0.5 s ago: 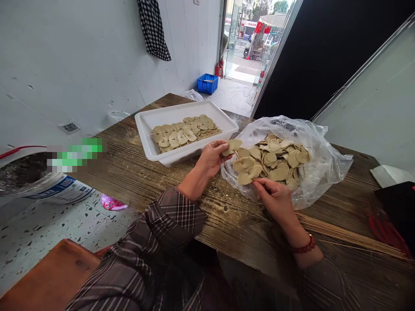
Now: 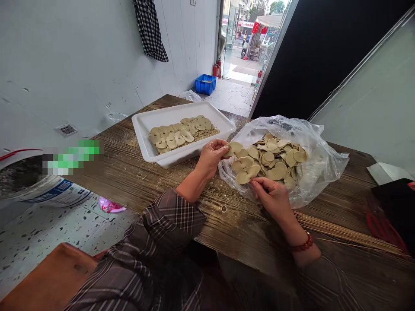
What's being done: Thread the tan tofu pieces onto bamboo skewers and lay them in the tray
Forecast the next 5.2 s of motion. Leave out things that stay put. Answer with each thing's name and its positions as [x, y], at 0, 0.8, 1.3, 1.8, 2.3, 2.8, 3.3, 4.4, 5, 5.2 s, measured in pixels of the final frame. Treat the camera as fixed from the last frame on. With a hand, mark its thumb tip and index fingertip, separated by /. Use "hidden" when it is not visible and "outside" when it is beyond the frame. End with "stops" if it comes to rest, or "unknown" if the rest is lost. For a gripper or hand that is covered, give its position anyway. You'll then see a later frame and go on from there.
bamboo skewer with tofu slices: [244, 167] [246, 165] [247, 165] [245, 165] [242, 163] [244, 164] [267, 152] stops
round tan tofu slice: [234, 148] [239, 154] [239, 152] [243, 154] [237, 149] [240, 152] hidden hidden hidden hidden
left hand: [233, 147]/[228, 147] [240, 150]/[237, 149] [243, 155]/[239, 153] [241, 149]/[244, 153] [240, 149]/[241, 149] [244, 152]/[246, 152] [243, 158]/[245, 157] [239, 156]/[245, 151] [238, 157]/[242, 154] [239, 152]/[240, 153]
right hand: [253, 182]/[249, 186] [255, 179]/[251, 185] [256, 179]/[251, 183] [254, 179]/[249, 183] [251, 181]/[246, 183] [252, 180]/[247, 183] [272, 170]/[266, 170] stops

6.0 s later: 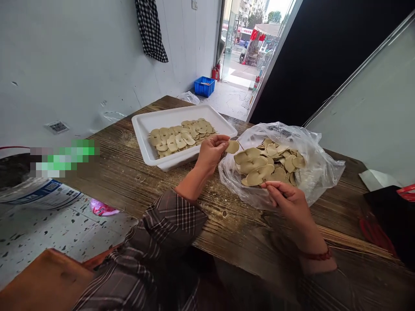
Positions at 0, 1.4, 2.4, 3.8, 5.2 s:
left hand: [231, 143]/[230, 140] [227, 142]/[223, 134] [231, 146]/[229, 138] [232, 144]/[228, 141] [233, 151]/[231, 140]
right hand: [267, 187]/[260, 187] [262, 189]/[256, 188] [261, 188]/[254, 187] [262, 189]/[255, 187] [259, 187]/[252, 186]

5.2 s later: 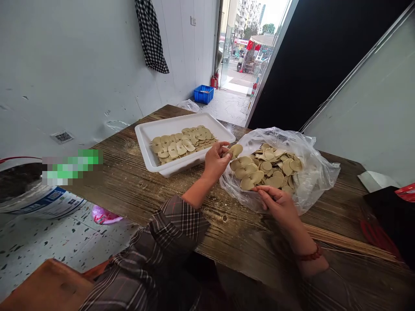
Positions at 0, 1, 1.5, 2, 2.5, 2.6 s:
bamboo skewer with tofu slices: [247, 173] [243, 170] [244, 171] [249, 164] [246, 162] [246, 161]
left hand: [232, 156]/[230, 145] [238, 152]/[238, 152] [241, 155]/[241, 155] [245, 157]/[247, 160] [253, 168]/[250, 160] [253, 168]/[249, 159]
right hand: [258, 191]/[251, 190] [254, 191]/[249, 189] [254, 190]/[249, 191] [260, 184]/[253, 185] [256, 182]/[249, 185] [255, 182]/[248, 185]

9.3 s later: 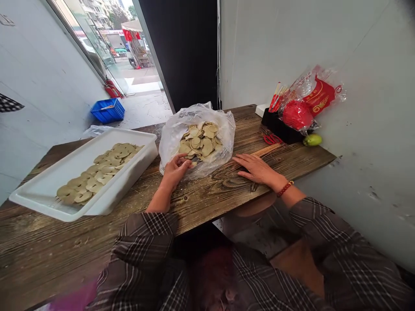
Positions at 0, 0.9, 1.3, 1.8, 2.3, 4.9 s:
single bamboo skewer: hidden hidden hidden [218, 158] [167, 167] [169, 162]
left hand: [193, 161]/[189, 156] [233, 173]/[230, 175] [232, 172]/[229, 176] [200, 177]/[202, 179] [136, 203]/[135, 212] [168, 204]/[166, 208]
right hand: [239, 172]/[233, 158] [241, 170]/[237, 169] [240, 169]/[237, 170] [242, 169]/[238, 168] [240, 175]/[240, 175] [271, 149]/[265, 149]

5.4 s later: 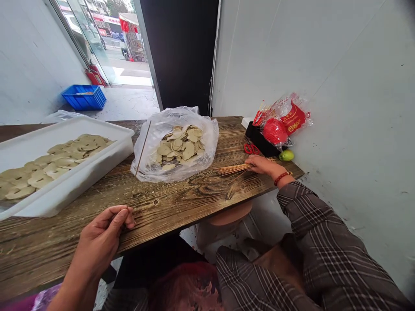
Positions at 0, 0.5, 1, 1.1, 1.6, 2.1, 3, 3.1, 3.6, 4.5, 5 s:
single bamboo skewer: [139, 162] [141, 161] [143, 161] [144, 161] [145, 160] [146, 160] [146, 162] [147, 163] stops
bundle of bamboo skewers: [241, 168] [234, 178] [232, 179] [233, 179] [232, 182] [230, 184] [227, 185] [227, 186] [205, 202] [216, 230] [290, 120]
right hand: [249, 170]/[249, 170] [242, 177]/[240, 178] [239, 179]/[237, 180] [238, 179]/[236, 180] [236, 179]/[233, 181] [235, 178]/[232, 181] [231, 182]/[228, 183] [231, 182]/[228, 184] [216, 199]/[211, 199] [214, 212]/[216, 212] [258, 131]/[253, 140]

